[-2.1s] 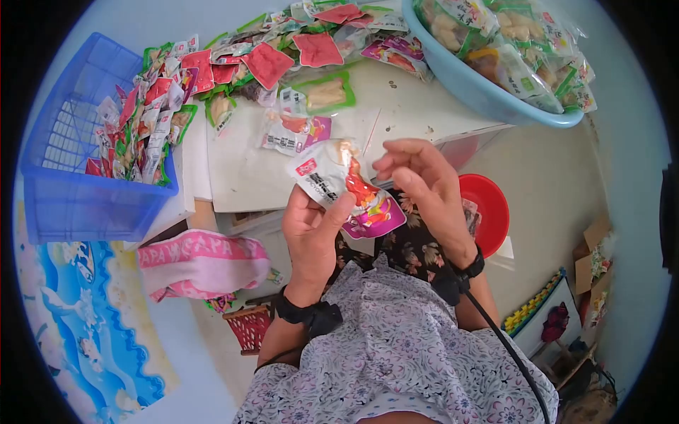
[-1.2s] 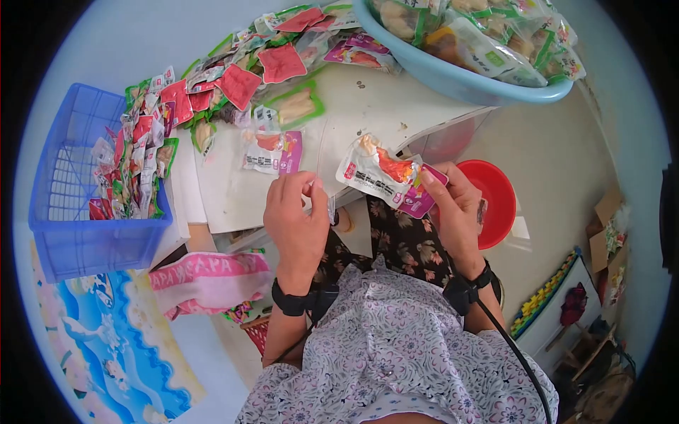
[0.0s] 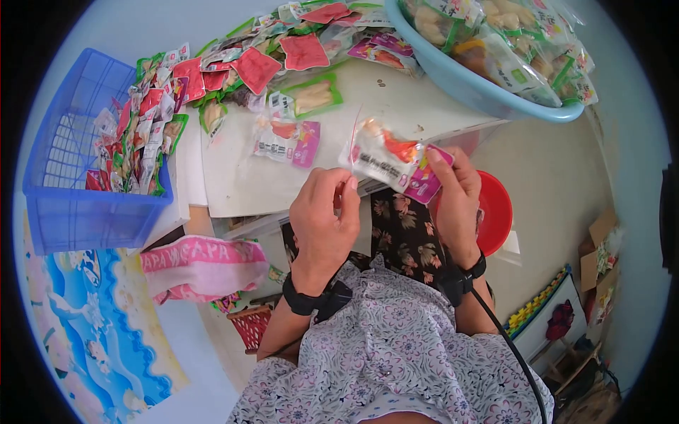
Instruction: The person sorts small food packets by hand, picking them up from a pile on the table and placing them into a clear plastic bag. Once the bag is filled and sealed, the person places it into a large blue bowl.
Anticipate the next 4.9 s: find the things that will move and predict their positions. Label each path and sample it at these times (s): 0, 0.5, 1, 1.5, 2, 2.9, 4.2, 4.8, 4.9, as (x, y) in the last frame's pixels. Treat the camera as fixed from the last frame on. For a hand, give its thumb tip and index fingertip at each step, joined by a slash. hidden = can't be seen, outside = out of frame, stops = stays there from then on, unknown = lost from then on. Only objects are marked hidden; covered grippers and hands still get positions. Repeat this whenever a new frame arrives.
clear zip plastic bag: (310, 148) (303, 149) (299, 153) (289, 169) (285, 164) (282, 162) (249, 170) stops
white and purple snack packet: (287, 141) (287, 140) (272, 143) (279, 140) (279, 139) (278, 140) (258, 148) stops
white and purple snack packet: (395, 159) (396, 167) (311, 166) (295, 181) (283, 174) (278, 179) (242, 194) stops
white and purple snack packet: (382, 50) (382, 50) (382, 50) (382, 50) (382, 50) (382, 50) (378, 132) (332, 182) (342, 180)
left hand: (352, 180)/(346, 178) (339, 179)/(337, 175) (355, 185)/(353, 177) (254, 174)/(239, 163) (259, 179)/(233, 160) (255, 173)/(236, 151) (247, 195)/(240, 165) (295, 187)/(270, 154) (310, 189)/(283, 153)
right hand: (432, 154)/(427, 161) (436, 165)/(430, 169) (354, 160)/(350, 164) (317, 173)/(321, 163) (311, 162)/(313, 148) (364, 116)/(355, 108) (399, 126)/(385, 112) (398, 184)/(381, 161) (381, 188)/(371, 170)

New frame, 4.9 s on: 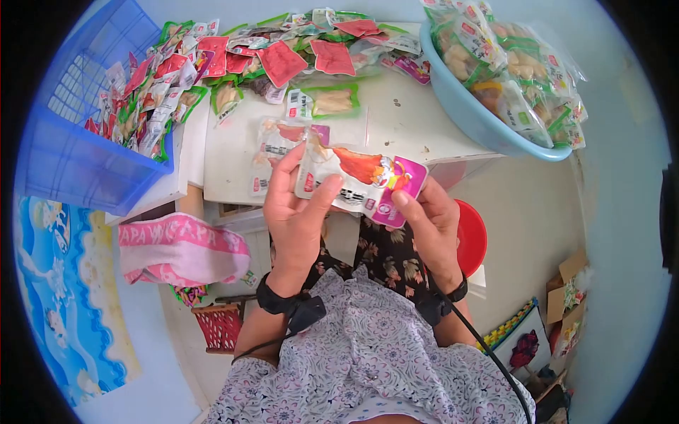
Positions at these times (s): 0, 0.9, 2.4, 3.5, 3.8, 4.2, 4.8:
clear zip plastic bag: (324, 134) (313, 157) (346, 152) (355, 162) stops
white and purple snack packet: (262, 175) (279, 172) (303, 179) (330, 183) (330, 183) (332, 182) (334, 177)
white and purple snack packet: (361, 180) (417, 170) (323, 140) (327, 144) stops
left hand: (334, 182)/(310, 144) (346, 168)/(341, 164) (375, 181)/(375, 169) (248, 92)/(241, 82) (240, 80)/(227, 69) (264, 71)/(256, 59) (352, 50)/(339, 31)
right hand: (401, 192)/(391, 175) (449, 183)/(441, 182) (372, 150)/(369, 134) (426, 124)/(423, 118) (425, 124)/(422, 120) (424, 126)/(422, 121) (422, 129)/(422, 123)

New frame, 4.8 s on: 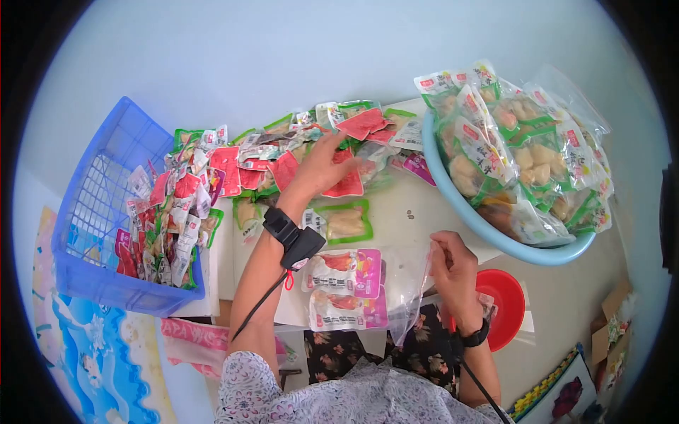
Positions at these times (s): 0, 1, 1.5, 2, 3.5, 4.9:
clear zip plastic bag: (367, 288) (368, 292) (364, 293) (370, 347) (359, 312) (357, 269)
white and purple snack packet: (348, 308) (348, 310) (347, 311) (358, 346) hidden hidden
white and purple snack packet: (343, 271) (345, 270) (343, 269) hidden (336, 284) (343, 246)
white and purple snack packet: hidden (369, 126) (354, 182) (421, 317) (353, 309) (358, 282)
left hand: (357, 160)/(342, 135) (346, 126)/(344, 112) (301, 196)/(294, 171) (363, 314)/(363, 286) (401, 342)/(402, 339) (354, 299)/(331, 270)
right hand: (434, 248)/(434, 240) (433, 248)/(434, 240) (438, 244)/(432, 243) (457, 324)/(453, 302) (392, 319)/(382, 319) (382, 287)/(387, 258)

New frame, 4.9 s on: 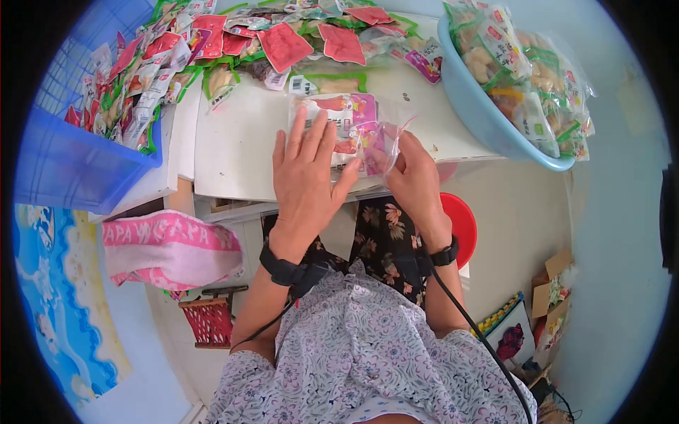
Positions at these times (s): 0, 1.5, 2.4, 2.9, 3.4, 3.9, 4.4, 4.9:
white and purple snack packet: (355, 146) (346, 158) stops
red snack packet: (284, 47) (284, 47) (284, 47) (284, 47) (284, 47) (259, 73) (270, 27) (270, 27)
red snack packet: (342, 43) (342, 43) (342, 43) (380, 59) (395, 63) stops
left hand: (351, 163)/(331, 125) (337, 45)/(325, 34) (298, 31)/(301, 16) (352, 51)/(362, 36) (342, 51)/(349, 27) (260, 71)/(263, 72) (251, 55)/(247, 43) (258, 60)/(251, 49)
right hand: (380, 155)/(389, 126) (425, 121)/(431, 111) (423, 124)/(429, 113) (422, 124)/(426, 114) stops

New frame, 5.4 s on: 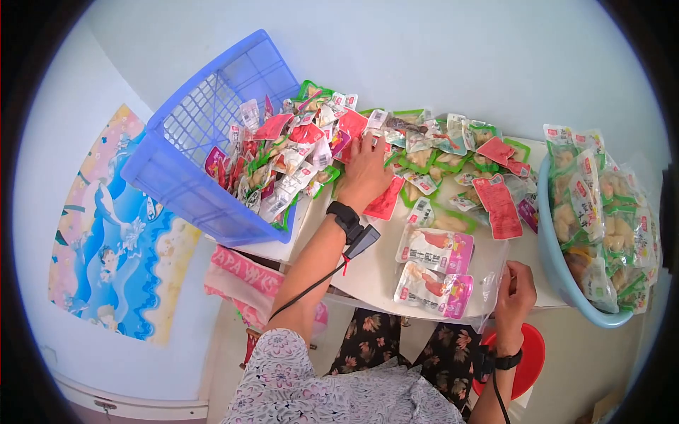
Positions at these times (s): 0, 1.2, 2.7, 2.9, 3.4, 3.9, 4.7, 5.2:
red snack packet: (351, 129) (440, 178) (454, 184) stops
teal and white snack packet: (453, 135) (453, 135) (453, 135) (453, 135) (453, 135) (453, 135) (456, 144) (412, 149)
left hand: (388, 168)/(381, 141) (434, 173)/(430, 151) (430, 162)/(430, 138) (443, 160)/(439, 135) (384, 176)/(377, 172) (432, 168)/(432, 146) (442, 154)/(445, 135) (441, 166)/(435, 163)

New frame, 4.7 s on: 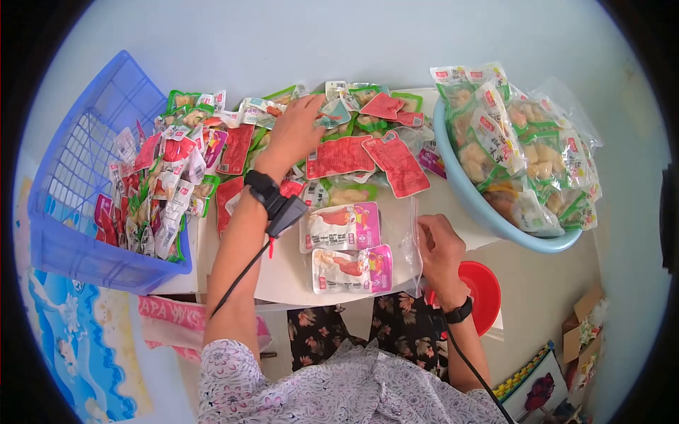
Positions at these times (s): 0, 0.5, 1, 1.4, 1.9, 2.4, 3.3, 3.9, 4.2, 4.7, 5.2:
clear zip plastic bag: (361, 248) (362, 249) (362, 249) (368, 247) (359, 247) (364, 247) (361, 248) (360, 253) (358, 255) (341, 243) (297, 282)
white and purple snack packet: (341, 227) (340, 227) (341, 228) (352, 226) (341, 227) (345, 227) (342, 227) (345, 230) (340, 232) (320, 228) hidden
white and purple snack packet: (352, 269) (352, 270) (352, 271) (352, 269) (351, 270) (352, 268) (352, 269) (352, 272) (355, 274) (348, 266) (301, 292)
red snack packet: (396, 163) (396, 163) (396, 163) (387, 167) (299, 138) (289, 130) stops
teal and white snack packet: (333, 111) (285, 131) (256, 145) stops
left hand: (321, 127)/(322, 106) (324, 139)/(317, 138) (348, 138)/(347, 116) (383, 180)/(395, 148) (289, 141)/(289, 125) (368, 174)/(378, 139) (304, 150)/(310, 142) (318, 244)/(308, 218) (327, 267)/(323, 245) (318, 274)/(306, 250) (324, 290)/(258, 231)
right hand: (420, 230)/(421, 224) (419, 228)/(419, 223) (418, 229)/(418, 223) (419, 228)/(422, 223) (419, 228)/(421, 224) (419, 229)/(421, 224) (421, 228)/(423, 224) (421, 226)/(424, 209) (402, 240)/(428, 203) (379, 225)/(369, 195) (330, 257)/(268, 235)

